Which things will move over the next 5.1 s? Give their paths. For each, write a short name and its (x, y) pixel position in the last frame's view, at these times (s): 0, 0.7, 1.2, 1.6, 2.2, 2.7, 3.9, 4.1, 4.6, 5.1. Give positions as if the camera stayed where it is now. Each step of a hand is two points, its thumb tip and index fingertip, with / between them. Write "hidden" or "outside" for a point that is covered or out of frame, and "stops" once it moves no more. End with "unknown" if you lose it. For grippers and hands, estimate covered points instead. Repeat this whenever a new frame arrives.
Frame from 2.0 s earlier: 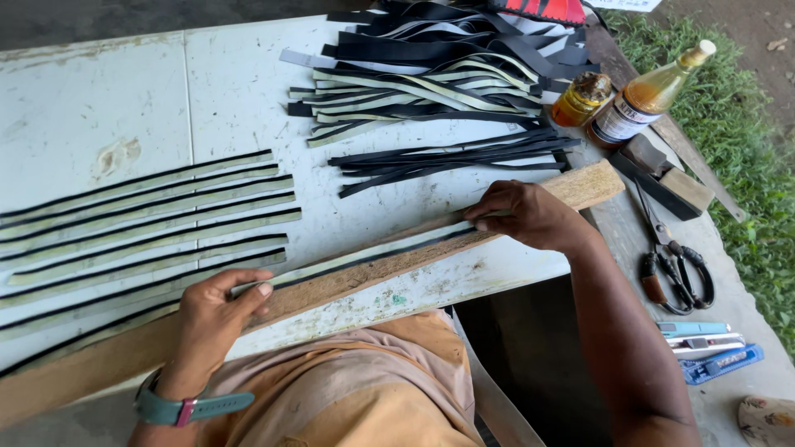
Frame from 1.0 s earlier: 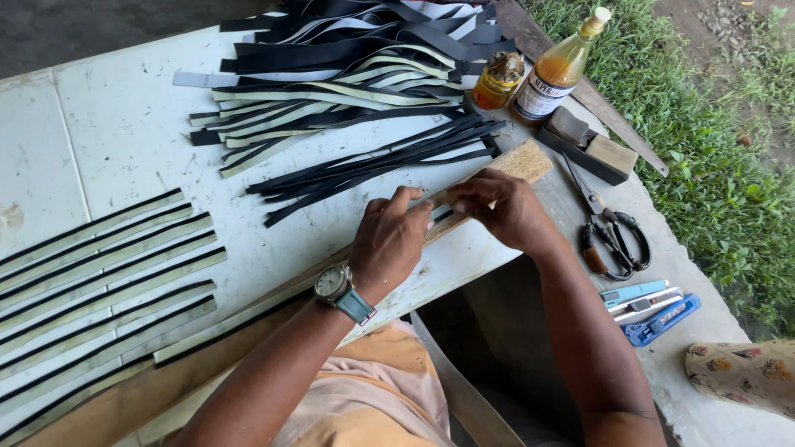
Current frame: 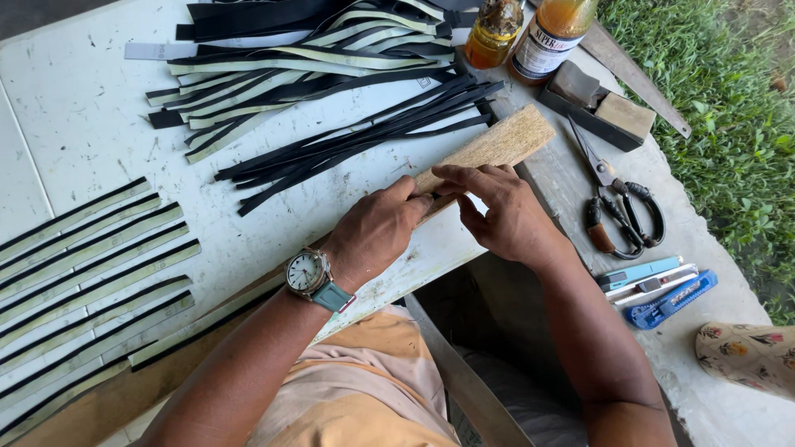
black and cream strip: (276, 284) (259, 301) (253, 304) (241, 310) (369, 232) (362, 239) (325, 264) (314, 267) (295, 282) (289, 280)
left hand: (415, 213)/(424, 207) (395, 229)/(404, 222) (387, 234)/(388, 233) (371, 240)/(376, 238) (344, 252)/(352, 252) (338, 255)/(346, 255) (301, 279)/(308, 280) (283, 286)/(294, 284) (268, 301)/(272, 303) (241, 316)/(251, 307)
right hand: (468, 209)/(439, 168) (469, 229)/(430, 197) (452, 240)/(422, 205) (444, 245)/(403, 211) (423, 257)/(381, 221) (405, 268)/(367, 227) (374, 284)/(333, 248) (366, 291)/(327, 252) (344, 303)/(304, 271) (365, 290)/(318, 259)

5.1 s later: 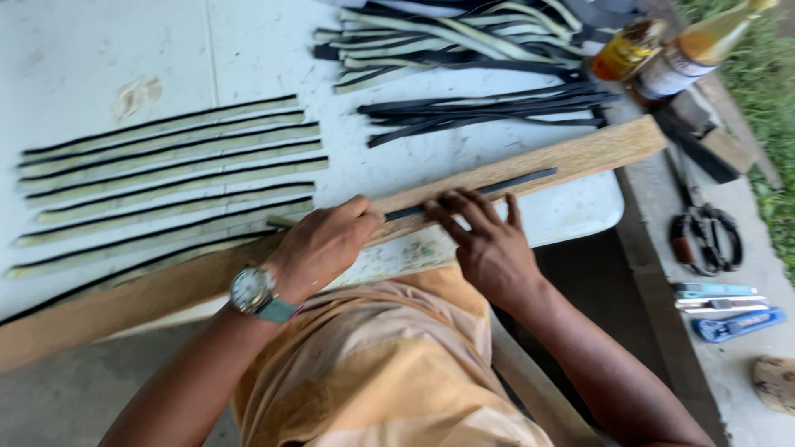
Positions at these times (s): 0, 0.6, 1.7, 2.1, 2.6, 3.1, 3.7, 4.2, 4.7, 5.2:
black and cream strip: (410, 211) (516, 187) (496, 185) (474, 190) (468, 192) (512, 178) (518, 175) (543, 170) (546, 166) (534, 167)
left hand: (366, 229)/(374, 225) (475, 197)/(481, 189) (467, 196)/(475, 193) (448, 200)/(449, 201) (423, 204)/(433, 202) (423, 211)/(422, 212) (406, 209)/(416, 204) (366, 214)/(379, 213) (416, 240)/(417, 199) (412, 238)/(409, 198)
right hand: (470, 239)/(439, 199) (657, 142)/(645, 128) (525, 229)/(505, 180) (511, 225)/(483, 184) (499, 229)/(474, 186) (479, 226)/(457, 192) (462, 232)/(434, 195) (459, 233)/(425, 199) (465, 236)/(452, 190) (605, 187)/(599, 140)

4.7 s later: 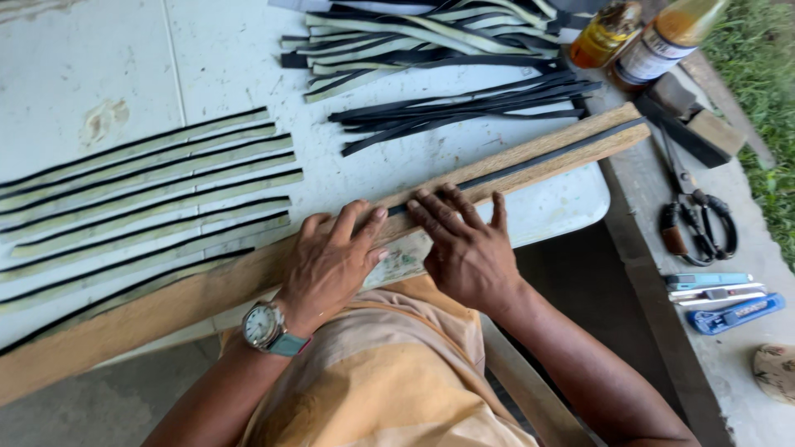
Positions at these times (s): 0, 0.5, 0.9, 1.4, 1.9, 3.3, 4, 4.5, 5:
black and cream strip: (512, 168) (501, 168) (506, 160) (498, 170) (461, 112) hidden hidden hidden hidden
left hand: (384, 254)/(383, 211) (379, 253)/(374, 211) (378, 243)/(371, 212) (363, 212)/(368, 207) (335, 146)/(336, 143) (326, 235)/(335, 236) (284, 266)/(305, 277) (299, 265)/(317, 278) (355, 287)/(363, 277)
right hand: (436, 245)/(418, 199) (579, 182)/(569, 134) (653, 143)/(659, 108) (648, 110)/(655, 104) (601, 96)/(607, 74) (327, 209)/(320, 189) (299, 272)/(303, 266) (320, 273)/(323, 266) (379, 288)/(378, 282)

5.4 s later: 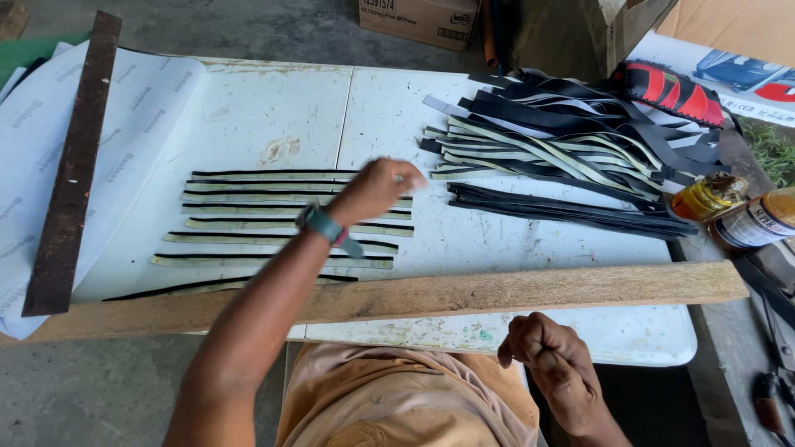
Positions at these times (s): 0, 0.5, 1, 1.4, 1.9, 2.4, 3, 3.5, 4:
black and cream strip: (292, 174) (294, 171) (324, 52) (528, 41) (449, 259) (463, 279) (471, 284) (470, 285) (468, 291)
left hand: (420, 187)/(422, 190) (368, 165)/(370, 169) (327, 53)/(328, 43) (509, 30)/(508, 18) (354, 238)/(353, 231) (347, 258)/(337, 247) (583, 279)/(595, 273) stops
right hand: (539, 352)/(538, 363) (525, 346)/(541, 365) (505, 313)/(496, 294) (506, 161)/(598, 29) (587, 288)/(571, 273) (590, 275)/(579, 261) (610, 285)/(605, 266) (612, 287)/(608, 279) (609, 285)/(607, 271)

